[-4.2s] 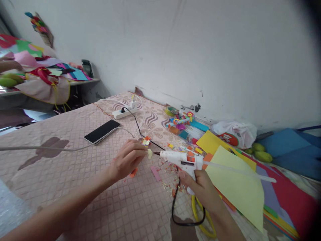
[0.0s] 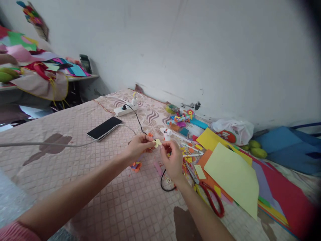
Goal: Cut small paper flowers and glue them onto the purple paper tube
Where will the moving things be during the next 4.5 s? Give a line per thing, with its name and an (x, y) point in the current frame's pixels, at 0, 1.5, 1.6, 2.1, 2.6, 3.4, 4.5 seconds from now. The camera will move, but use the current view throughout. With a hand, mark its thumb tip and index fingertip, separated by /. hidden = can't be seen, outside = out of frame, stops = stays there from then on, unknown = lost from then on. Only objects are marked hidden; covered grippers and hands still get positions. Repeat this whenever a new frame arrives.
small pale yellow paper flower: (157, 143) hidden hidden (153, 141) (149, 138) stops
left hand: (158, 143)/(153, 143) (154, 148)/(155, 150) (153, 147)/(153, 150) (150, 140)/(149, 142) (145, 135)/(144, 138) (147, 136)/(145, 139) (147, 137)/(145, 140)
right hand: (163, 147)/(162, 148) (160, 148)/(159, 151) (160, 146)/(159, 149) (158, 142)/(159, 146) (156, 140)/(157, 145) (154, 144)/(151, 143) (154, 144)/(151, 144)

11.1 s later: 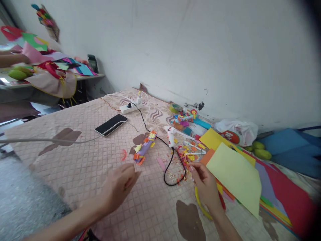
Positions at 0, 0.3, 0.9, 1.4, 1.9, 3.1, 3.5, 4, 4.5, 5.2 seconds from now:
small pale yellow paper rectangle: (202, 169) (202, 169) (202, 169) (202, 169) (202, 169) (202, 169) (202, 169) (204, 168) (206, 167) (205, 175)
left hand: (137, 173)/(127, 185) (181, 200)/(177, 200) (194, 186)/(204, 179) (203, 229)/(188, 219) (193, 216)/(190, 212) (183, 190)/(182, 190) (188, 201)/(184, 200) (181, 193)/(176, 196) (183, 187)/(181, 189) (187, 183)/(196, 177)
right hand: (192, 168)/(189, 165) (207, 181)/(201, 176) (222, 178)/(216, 179) (234, 180)/(228, 180) (219, 191)/(220, 193) (219, 182)/(220, 184) (233, 184)/(231, 186) (204, 165)/(203, 163) (219, 166)/(216, 164) (213, 176)/(209, 172)

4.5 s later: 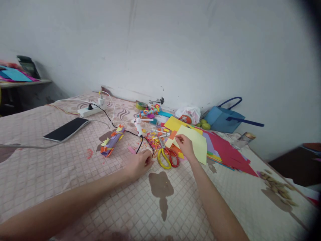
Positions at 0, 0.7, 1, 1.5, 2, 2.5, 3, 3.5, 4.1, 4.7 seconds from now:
small pale yellow paper rectangle: (169, 143) (166, 146) (157, 159) (154, 154) stops
left hand: (151, 162)/(150, 163) (153, 156)/(159, 149) (155, 159)/(159, 157) (156, 157)/(152, 156) (156, 156)/(153, 152) (156, 156)/(151, 159) (156, 156)/(151, 159) (155, 156)/(151, 159) (156, 156)/(150, 160) (158, 161)/(154, 163)
right hand: (177, 139)/(175, 138) (171, 144)/(169, 144) (161, 152)/(160, 149) (156, 156)/(157, 151) (157, 155)/(157, 158) (156, 155)/(157, 157) (156, 155)/(157, 158) (161, 151)/(157, 156) (157, 155)/(156, 158) (157, 155)/(157, 160)

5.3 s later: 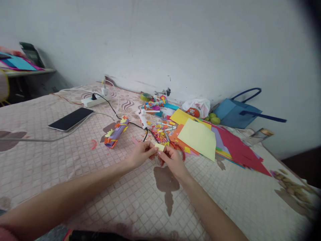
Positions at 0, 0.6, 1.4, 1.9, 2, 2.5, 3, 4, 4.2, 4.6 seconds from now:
small pale yellow paper rectangle: (160, 147) (159, 148) (156, 147) (155, 146) (155, 146) (156, 146) (158, 150) (144, 128) stops
scissors with red and yellow handles: (173, 148) (173, 148) (169, 145) (183, 134) (183, 132) (176, 140) (171, 142) (159, 151) (154, 154) (153, 155)
left hand: (160, 148)/(155, 153) (160, 149)/(155, 154) (157, 145)/(152, 149) (157, 145)/(151, 149) (157, 145)/(152, 149) (157, 144)/(152, 148) (160, 149)/(154, 153) (143, 130)/(142, 132) (141, 129)/(140, 130) (141, 129)/(140, 130)
right hand: (159, 150)/(160, 156) (161, 151)/(163, 157) (170, 151)/(175, 146) (183, 141)/(186, 138) (182, 141)/(184, 141) (177, 141)/(177, 148) (162, 150)/(165, 150) (173, 147)/(157, 161) (170, 150)/(153, 164) (169, 151)/(151, 165)

